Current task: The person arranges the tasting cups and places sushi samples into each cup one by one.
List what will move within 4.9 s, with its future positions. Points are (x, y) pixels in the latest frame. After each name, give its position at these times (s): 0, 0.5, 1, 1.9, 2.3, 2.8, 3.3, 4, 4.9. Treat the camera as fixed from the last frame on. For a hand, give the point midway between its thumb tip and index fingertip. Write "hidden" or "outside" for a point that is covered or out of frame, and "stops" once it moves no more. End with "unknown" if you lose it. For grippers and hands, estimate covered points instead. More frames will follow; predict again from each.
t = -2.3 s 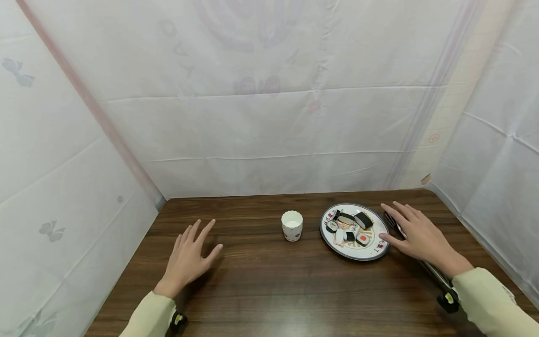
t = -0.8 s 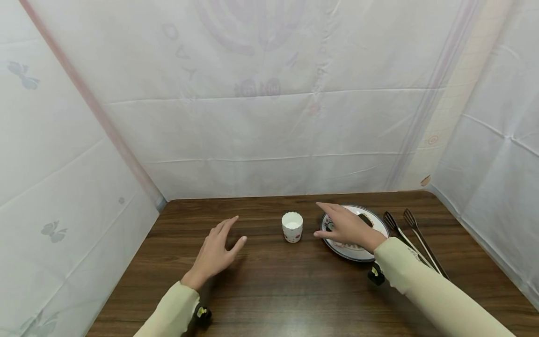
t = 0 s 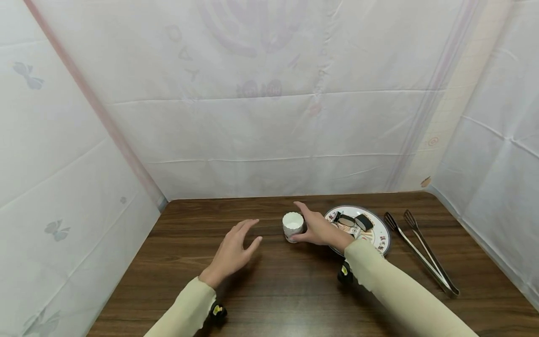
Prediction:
white paper tasting cup: (293, 223) (293, 222) (297, 224) (299, 224) (299, 223) (297, 220) (291, 213) (263, 217) (228, 223)
left hand: (254, 230) (265, 234) (283, 231) (288, 234) (288, 234) (287, 230) (281, 224) (253, 226) (218, 233)
right hand: (285, 220) (284, 222) (287, 225) (289, 226) (289, 226) (289, 227) (291, 230) stops

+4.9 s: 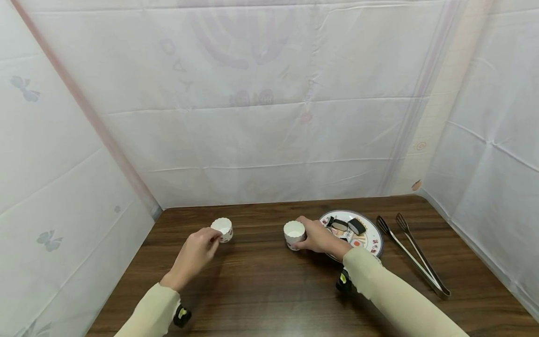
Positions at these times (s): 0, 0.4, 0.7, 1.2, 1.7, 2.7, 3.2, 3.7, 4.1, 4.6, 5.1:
white paper tasting cup: (222, 229) (214, 235) (207, 240) (202, 245) (204, 247) stops
left hand: (213, 239) (203, 244) (197, 249) (192, 253) (194, 256) (194, 257) (201, 250) (227, 238) (256, 231) (278, 233) (288, 241)

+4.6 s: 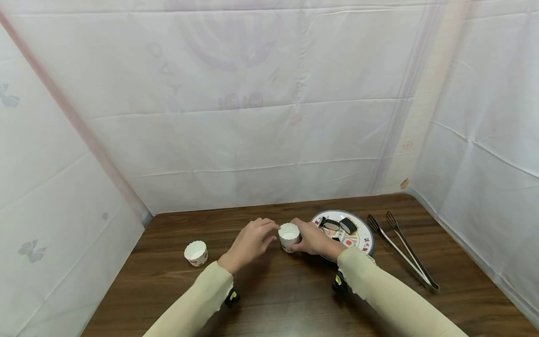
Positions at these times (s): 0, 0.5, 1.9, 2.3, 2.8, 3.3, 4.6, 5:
white paper tasting cup: (289, 233) (290, 234) (290, 234) (290, 232) (287, 228) (283, 225) (252, 237) (243, 243)
left hand: (271, 235) (281, 242) (280, 244) (280, 242) (278, 239) (275, 236) (242, 246) (234, 252)

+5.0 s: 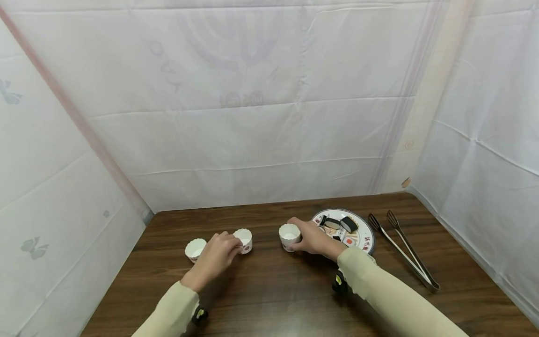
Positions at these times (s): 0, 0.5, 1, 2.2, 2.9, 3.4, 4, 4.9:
white paper tasting cup: (243, 241) (237, 246) (230, 247) (229, 248) stops
left hand: (234, 250) (227, 256) (221, 258) (219, 259) (223, 253) (238, 247) (268, 243) (281, 245)

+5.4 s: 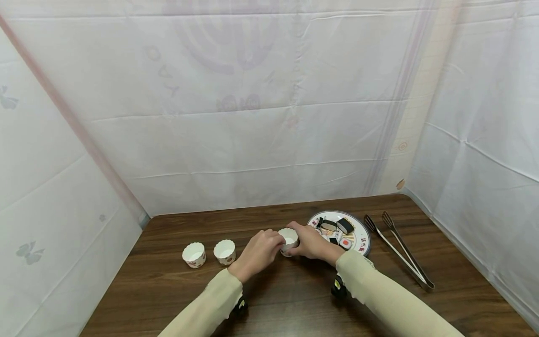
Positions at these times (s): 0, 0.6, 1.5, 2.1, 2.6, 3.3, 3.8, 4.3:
white paper tasting cup: (288, 238) (288, 239) (282, 227) (268, 230) (264, 238) (263, 243) stops
left hand: (278, 247) (277, 247) (272, 238) (259, 239) (254, 246) (254, 250) stops

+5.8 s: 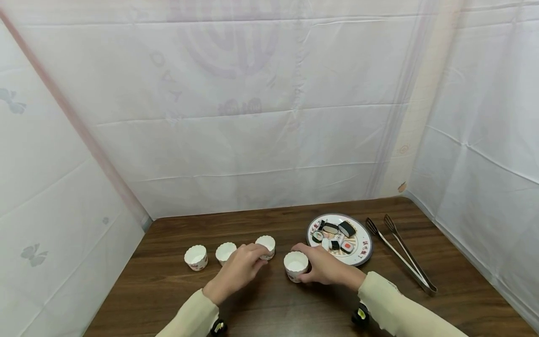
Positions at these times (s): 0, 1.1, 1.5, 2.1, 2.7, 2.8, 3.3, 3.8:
white paper tasting cup: (296, 263) (300, 270) (299, 270) (299, 269) (284, 259) (280, 258) (240, 262) (206, 277)
stack of white paper cups: (296, 269) (300, 276) (300, 277) (301, 279) (299, 275) stops
left hand: (263, 260) (286, 283) (285, 283) (285, 281) (272, 270) (268, 271) (233, 276) (199, 293)

